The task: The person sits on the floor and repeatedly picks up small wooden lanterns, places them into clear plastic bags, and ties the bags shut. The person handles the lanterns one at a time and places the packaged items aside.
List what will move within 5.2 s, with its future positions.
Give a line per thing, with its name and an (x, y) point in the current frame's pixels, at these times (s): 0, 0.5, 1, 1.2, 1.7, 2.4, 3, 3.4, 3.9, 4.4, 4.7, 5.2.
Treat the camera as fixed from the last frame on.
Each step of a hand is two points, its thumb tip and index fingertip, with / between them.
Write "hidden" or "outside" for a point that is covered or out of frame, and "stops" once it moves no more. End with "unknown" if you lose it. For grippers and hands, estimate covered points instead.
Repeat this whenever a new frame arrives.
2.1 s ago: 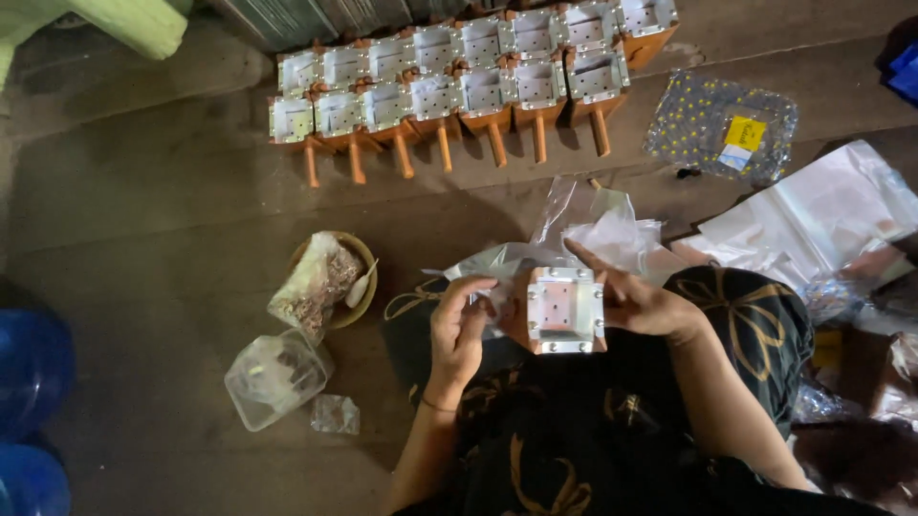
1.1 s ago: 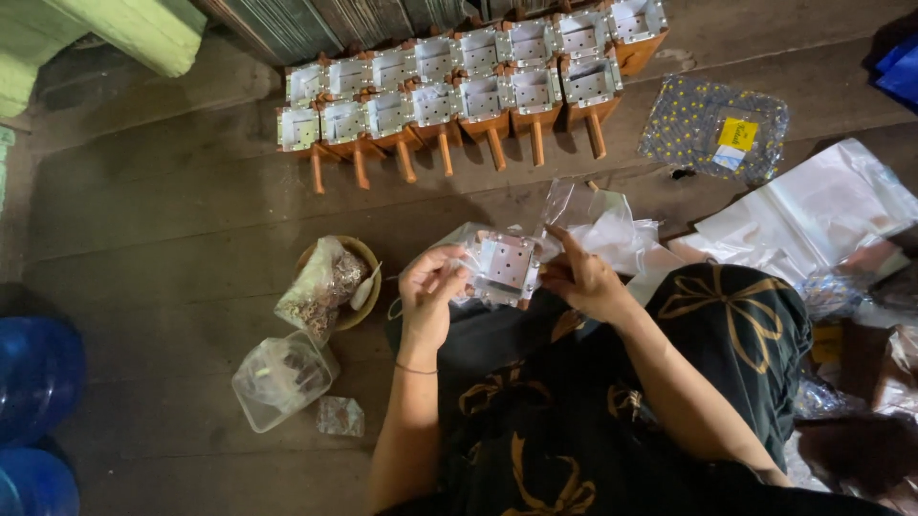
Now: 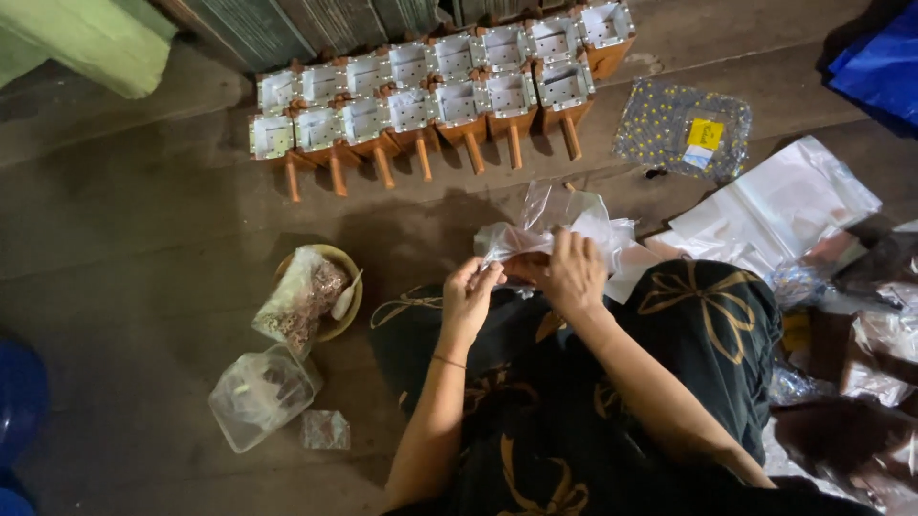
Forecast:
wooden lantern with metal top: (525, 262) (536, 267) (549, 268) (546, 271) (549, 268) (544, 275) (533, 271) (531, 272) (540, 269) (535, 268) stops
clear plastic bag: (519, 251) (538, 264) (546, 265) (542, 268) (544, 264) (540, 271) (531, 266) (530, 265) (538, 263) (532, 263) stops
left hand: (499, 264)/(502, 268) (497, 250)/(499, 252) (518, 246)/(520, 251) (508, 234)/(512, 237) (528, 251)/(528, 225) (527, 249)/(522, 234) (501, 253)/(509, 248) (503, 256)/(503, 250) (527, 246)/(517, 232) (513, 253)/(516, 221) stops
right hand: (530, 265)/(556, 234) (599, 257)/(607, 263) (595, 234)/(591, 236) (570, 250)/(573, 243) (523, 243)/(526, 247) (532, 259)/(538, 246) (549, 250)/(549, 245) (571, 257)/(571, 255) (529, 232)/(530, 233) (525, 236)/(522, 230) (524, 250)/(526, 244) (524, 245)/(525, 235)

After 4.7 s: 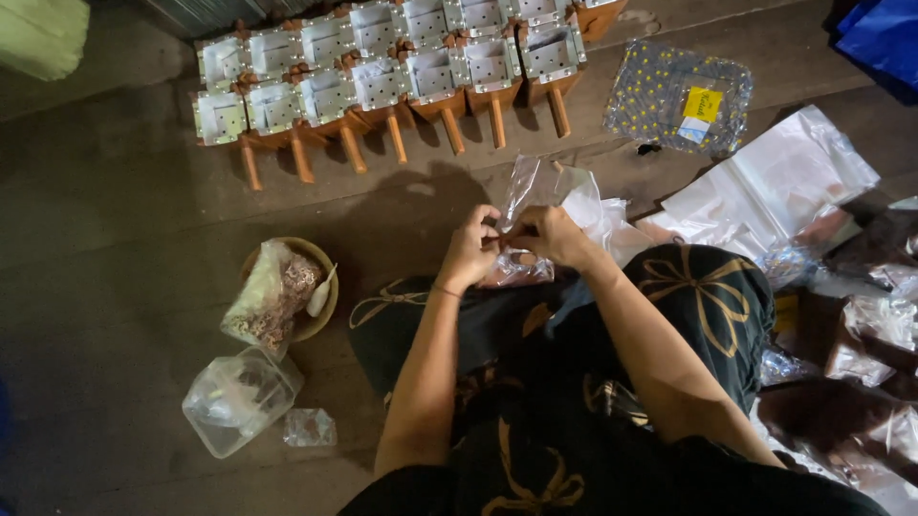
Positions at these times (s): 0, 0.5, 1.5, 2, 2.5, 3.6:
wooden lantern with metal top: (518, 264) (518, 267) outside hidden hidden hidden
clear plastic bag: (516, 261) (515, 263) (916, 297) hidden hidden hidden
clear plastic bag: (545, 183) (545, 183) (545, 183) (547, 208) (558, 216) (586, 243)
small bunch of folded plastic bags: (600, 221) (600, 221) (600, 221) (601, 229) (610, 211) (578, 269)
left hand: (497, 245)/(501, 216) (501, 242)/(502, 218) (548, 266)/(546, 218) (550, 260)/(543, 258) (543, 222)/(537, 223) (408, 264)/(428, 263)
right hand: (510, 243)/(512, 237) (509, 238)/(511, 227) outside unknown

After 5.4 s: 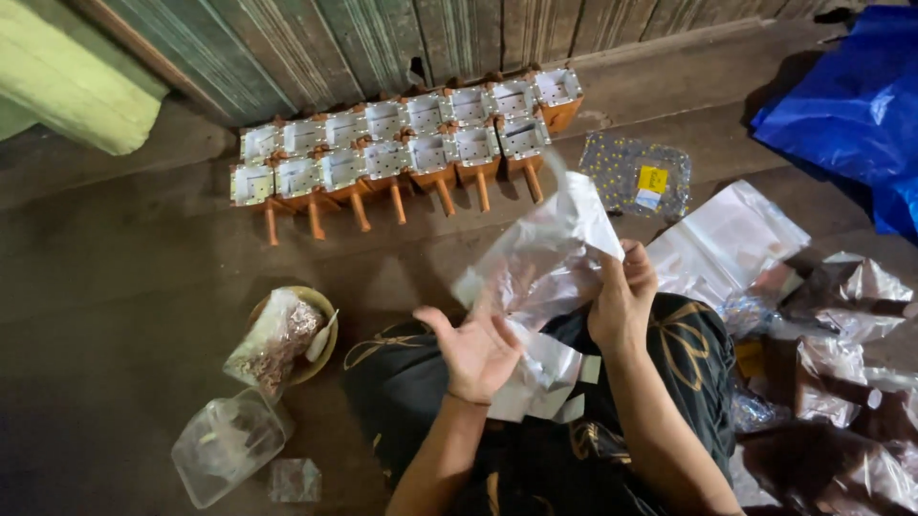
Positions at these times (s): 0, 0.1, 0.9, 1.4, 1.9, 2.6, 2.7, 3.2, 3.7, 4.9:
wooden lantern with metal top: (522, 145) (522, 145) (522, 145) (522, 145) (522, 145) (522, 145) (525, 145) (566, 192) (479, 305) (470, 301)
clear plastic bag: (545, 255) (540, 258) (469, 302) (506, 296) (498, 271) (513, 290) (511, 287) (491, 274) (439, 305) (449, 285)
left hand: (427, 316)/(499, 292) (434, 317)/(503, 271) (501, 294)/(491, 287) (461, 291)/(464, 282) (432, 282)/(436, 279) (487, 316)/(479, 322) (480, 313)/(476, 303) (443, 295)/(445, 272) (430, 317)/(433, 291) (454, 307)/(449, 286)
right hand: (597, 248)/(606, 252) (590, 254)/(596, 259) (513, 297)/(521, 297) (531, 302)/(551, 293) (565, 265)/(549, 233) (520, 189)/(557, 165) (525, 186)/(554, 162) (573, 239)/(570, 249) (514, 314)/(495, 316) (513, 312)/(505, 293)

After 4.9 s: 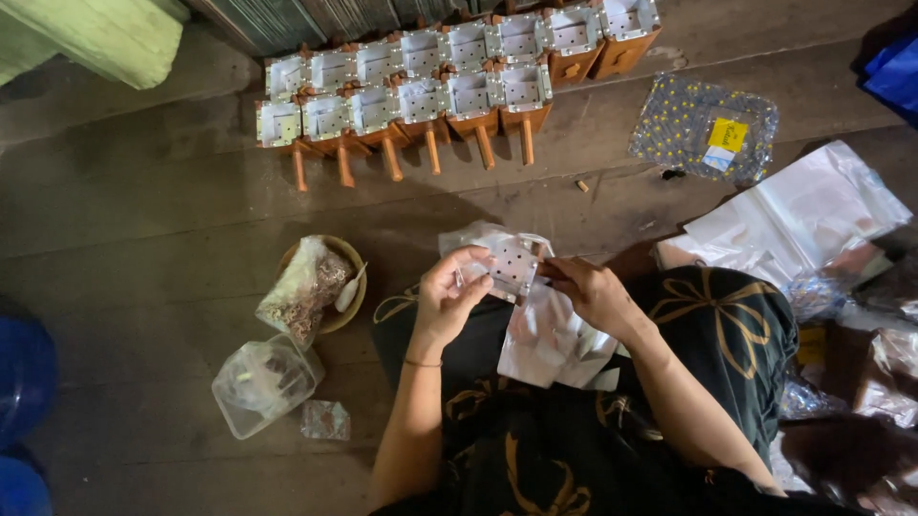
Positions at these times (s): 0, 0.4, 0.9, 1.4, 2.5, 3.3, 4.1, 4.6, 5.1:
wooden lantern with metal top: (509, 268) (536, 266) (550, 262) (571, 257) (562, 235) (557, 239) (553, 250) stops
clear plastic bag: (488, 251) (531, 250) (544, 254) (567, 255) (555, 240) (554, 242) (550, 252) stops
left hand: (491, 275)/(487, 251) (537, 265)/(540, 250) (526, 272)/(517, 248) (517, 260)/(510, 256) (532, 204)/(540, 208) (567, 244)/(545, 216) (541, 234)/(542, 216) (537, 238)/(544, 234) (531, 235)/(537, 233)
right hand: (553, 280)/(546, 259) (564, 281)/(565, 281) (571, 273)/(600, 258) (647, 256)/(648, 255) (569, 207)/(568, 204) (558, 222)/(558, 228) (559, 248)/(566, 245) (548, 261)/(553, 253) (551, 263)/(547, 245)

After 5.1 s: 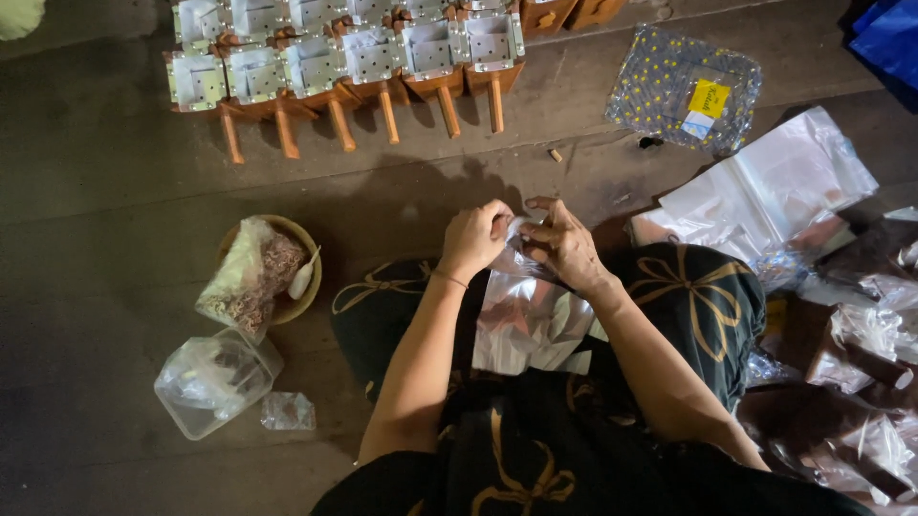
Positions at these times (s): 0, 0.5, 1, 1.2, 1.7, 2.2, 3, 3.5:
wooden lantern with metal top: (522, 251) (516, 233) (514, 234) (517, 232) (520, 231) (518, 234) (509, 236) (505, 237)
clear plastic bag: (519, 244) (513, 230) (514, 229) (516, 229) (517, 232) (515, 237) (506, 235) (502, 234)
left hand: (502, 220)/(509, 218) (466, 218)/(464, 219) (476, 214)/(479, 215) (484, 208)/(486, 206) (514, 192)/(501, 171) (509, 211)/(508, 161) (493, 203)/(493, 163) (490, 206)/(506, 199)
right hand: (524, 255)/(520, 231) (560, 232)/(567, 231) (564, 226)/(563, 232) (539, 204)/(535, 207) (507, 200)/(505, 204) (517, 195)/(510, 190) (509, 220)/(513, 214) (515, 218)/(512, 207)

